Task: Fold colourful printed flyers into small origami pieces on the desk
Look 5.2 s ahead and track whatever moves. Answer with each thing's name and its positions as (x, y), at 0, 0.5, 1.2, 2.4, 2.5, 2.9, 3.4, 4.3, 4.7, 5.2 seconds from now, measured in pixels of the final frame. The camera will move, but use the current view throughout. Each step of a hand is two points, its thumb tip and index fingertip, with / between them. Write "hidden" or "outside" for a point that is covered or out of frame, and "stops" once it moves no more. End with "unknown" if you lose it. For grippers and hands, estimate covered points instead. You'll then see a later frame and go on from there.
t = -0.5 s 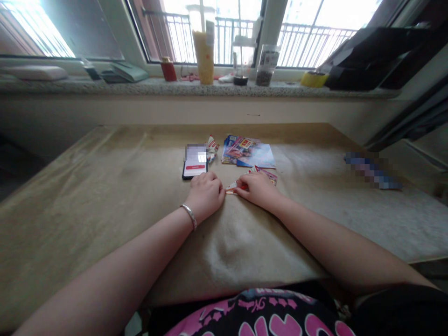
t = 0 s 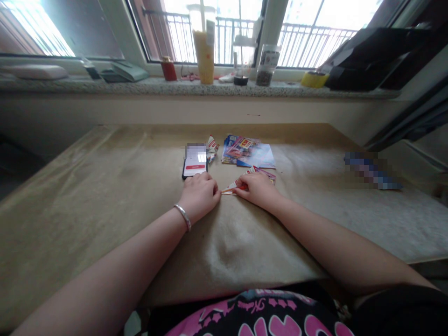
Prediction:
partly folded colourful flyer: (245, 182) (244, 182) (243, 182) (243, 174) stops
left hand: (221, 191)/(215, 194) (222, 193)/(227, 192) (224, 199)/(227, 196) (219, 200)/(230, 193) (220, 200)/(231, 193) (219, 200)/(229, 194) (214, 197)/(222, 196) (221, 197)/(229, 192) stops
right hand: (234, 190)/(239, 189) (236, 185)/(240, 186) (237, 186)/(238, 185) (239, 191)/(233, 191) (239, 190)/(233, 191) (241, 190)/(235, 191) (247, 190)/(242, 192) (240, 189)/(235, 190) (245, 189)/(240, 191) (249, 188)/(245, 191)

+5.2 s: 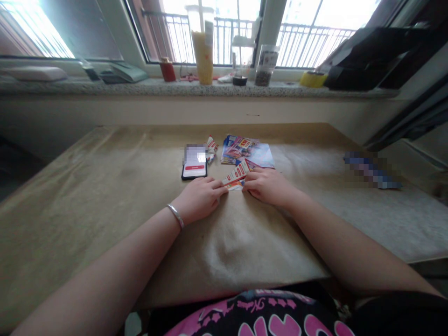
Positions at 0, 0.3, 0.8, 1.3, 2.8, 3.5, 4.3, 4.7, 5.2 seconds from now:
partly folded colourful flyer: (242, 175) (242, 176) (242, 176) (244, 178) (244, 177) (243, 176) (242, 177) (241, 177) (236, 185)
left hand: (218, 198)/(229, 194) (218, 198)/(229, 194) (217, 197)/(228, 193) (215, 195)/(225, 193) (212, 194)/(219, 194) (215, 193)/(220, 195) (220, 193)/(220, 196) (218, 190)/(215, 199) (220, 198)/(230, 192)
right hand: (248, 189)/(245, 191) (253, 188)/(248, 191) (254, 187)/(248, 191) (261, 187)/(257, 191) (271, 184)/(266, 188) (253, 186)/(251, 184) (253, 186)/(248, 186) (254, 185)/(250, 183) (254, 186)/(244, 187)

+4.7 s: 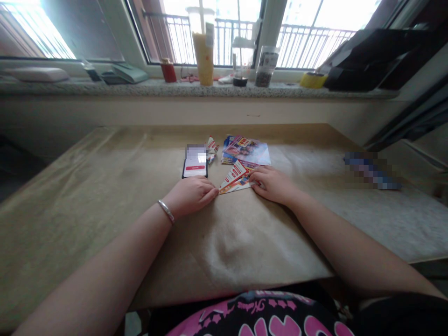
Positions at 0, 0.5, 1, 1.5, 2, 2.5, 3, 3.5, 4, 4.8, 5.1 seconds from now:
partly folded colourful flyer: (241, 177) (236, 185) (237, 187) (238, 187) (239, 189) (239, 195) (239, 196) (238, 189) (238, 190) (235, 183) (234, 178)
left hand: (218, 190)/(214, 198) (220, 197)/(230, 192) (224, 204)/(235, 196) (224, 200)/(236, 196) (223, 203)/(237, 195) (227, 200)/(237, 190) (228, 199)/(232, 181) (222, 193)/(229, 191) (221, 196)/(226, 191) (215, 192)/(218, 191) (214, 187)/(212, 189)
right hand: (253, 185)/(250, 183) (254, 186)/(244, 187) (252, 182)/(243, 177) (256, 171)/(249, 176) (252, 188)/(247, 183) (250, 195)/(240, 185) (247, 198)/(236, 185) (249, 191)/(240, 179) (254, 195)/(242, 187) (256, 188)/(249, 192) (255, 183)/(255, 186)

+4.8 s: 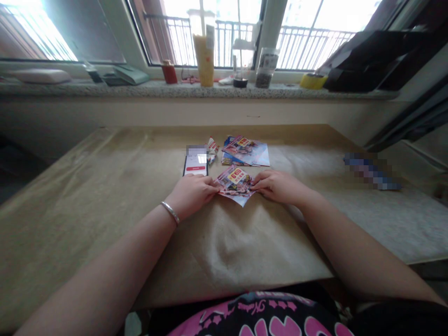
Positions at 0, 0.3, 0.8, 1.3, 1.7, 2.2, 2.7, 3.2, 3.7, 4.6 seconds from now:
left hand: (217, 193)/(219, 192) (215, 188)/(213, 190) (215, 190)/(227, 175) (218, 192)/(224, 188) (218, 190)/(217, 192) (214, 187)/(206, 192) (214, 184)/(215, 182) (215, 185)/(219, 186) (221, 197)/(229, 196) (223, 202)/(221, 199)
right hand: (257, 189)/(250, 192) (256, 184)/(256, 187) (253, 181)/(259, 184) (250, 184)/(258, 182) (254, 186)/(259, 181) (261, 185)/(257, 181) (259, 186)/(259, 185) (262, 189)/(258, 190) (256, 201)/(253, 194) (254, 196)/(252, 198)

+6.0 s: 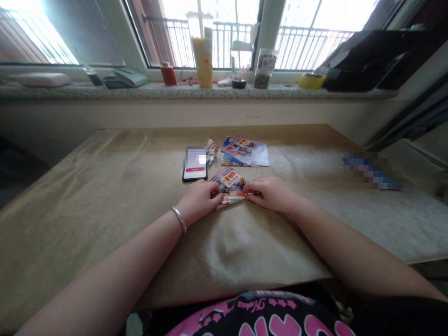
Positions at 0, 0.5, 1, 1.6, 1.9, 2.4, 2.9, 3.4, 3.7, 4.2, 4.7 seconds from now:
left hand: (223, 195)/(217, 200) (222, 194)/(214, 197) (220, 191)/(219, 186) (224, 198)/(223, 195) (224, 198)/(223, 195) (224, 199)/(222, 194) (225, 199)/(225, 193) (228, 202)/(232, 191) (230, 204)/(233, 192) (232, 208)/(236, 192) (233, 213)/(235, 194)

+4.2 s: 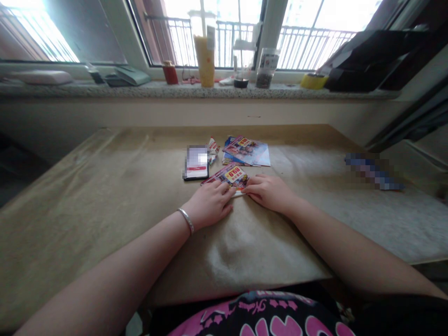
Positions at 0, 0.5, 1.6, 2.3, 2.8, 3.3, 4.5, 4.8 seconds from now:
right hand: (248, 193)/(244, 195) (247, 195)/(242, 197) (257, 192)/(252, 195) (269, 189)/(265, 194) (273, 189)/(268, 193) (272, 181)/(267, 182) (248, 195)/(245, 199) (249, 195)/(244, 199)

